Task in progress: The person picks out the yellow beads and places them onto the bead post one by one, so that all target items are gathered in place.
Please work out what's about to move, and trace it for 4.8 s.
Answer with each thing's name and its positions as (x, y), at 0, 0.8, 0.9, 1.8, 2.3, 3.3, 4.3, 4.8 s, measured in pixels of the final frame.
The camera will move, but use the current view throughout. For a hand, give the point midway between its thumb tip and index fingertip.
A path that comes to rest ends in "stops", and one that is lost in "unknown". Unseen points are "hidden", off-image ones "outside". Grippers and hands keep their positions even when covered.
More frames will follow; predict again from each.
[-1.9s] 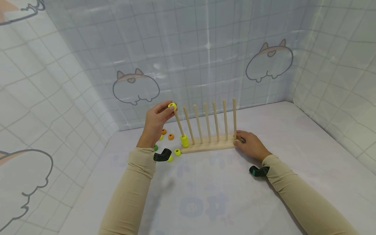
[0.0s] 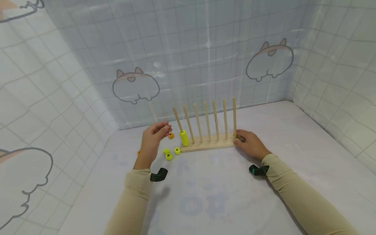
left hand: (163, 125) (156, 144) (155, 144) (158, 152) (161, 155) (163, 157) stops

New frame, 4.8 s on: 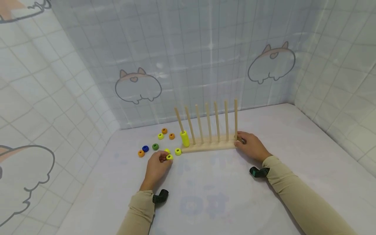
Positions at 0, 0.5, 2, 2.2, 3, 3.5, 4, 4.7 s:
yellow bead: (170, 157) (170, 157) (168, 156) (166, 154) (162, 154) (163, 152) stops
left hand: (164, 159) (165, 158) (163, 157) (161, 157) (158, 154) (158, 153) (158, 151) (159, 150)

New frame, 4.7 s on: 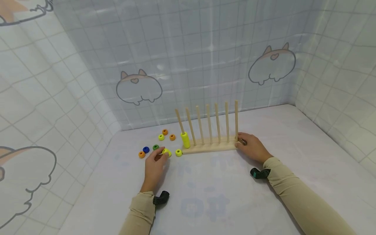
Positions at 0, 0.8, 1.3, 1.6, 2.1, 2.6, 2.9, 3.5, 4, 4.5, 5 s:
yellow bead: (165, 151) (169, 142) (170, 138) (169, 136) (168, 130) (171, 124) (170, 122) (171, 118) (172, 115) (172, 111) (171, 108)
left hand: (160, 151) (164, 141) (164, 136) (162, 134) (162, 129) (165, 123) (164, 122) (165, 118) (167, 114) (166, 110) (166, 107)

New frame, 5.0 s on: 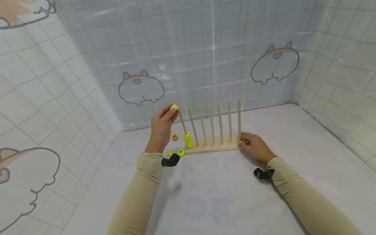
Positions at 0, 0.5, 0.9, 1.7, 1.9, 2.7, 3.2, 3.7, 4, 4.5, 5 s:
yellow bead: (174, 108) (176, 107) (176, 107) (178, 107) (178, 107) (178, 109) (178, 109) (178, 110) (178, 110) (179, 112) (186, 132)

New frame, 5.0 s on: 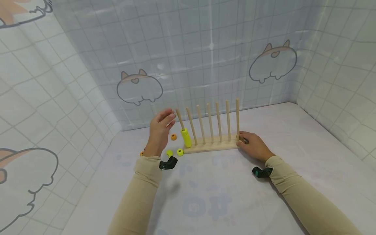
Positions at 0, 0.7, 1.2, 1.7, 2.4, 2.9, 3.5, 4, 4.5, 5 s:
left hand: (167, 112) (162, 130) (156, 137) (157, 142) (158, 148) (161, 151) (163, 153) stops

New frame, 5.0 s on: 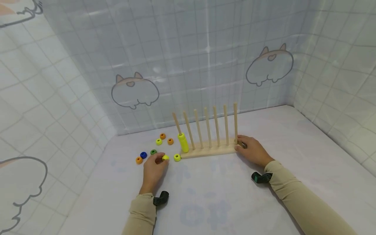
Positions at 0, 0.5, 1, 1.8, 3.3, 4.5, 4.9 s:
yellow bead: (166, 157) (165, 156) (164, 156) (164, 154) (168, 150) (169, 139) (170, 134)
left hand: (161, 159) (160, 156) (159, 156) (158, 155) (162, 150) (165, 138) (165, 133)

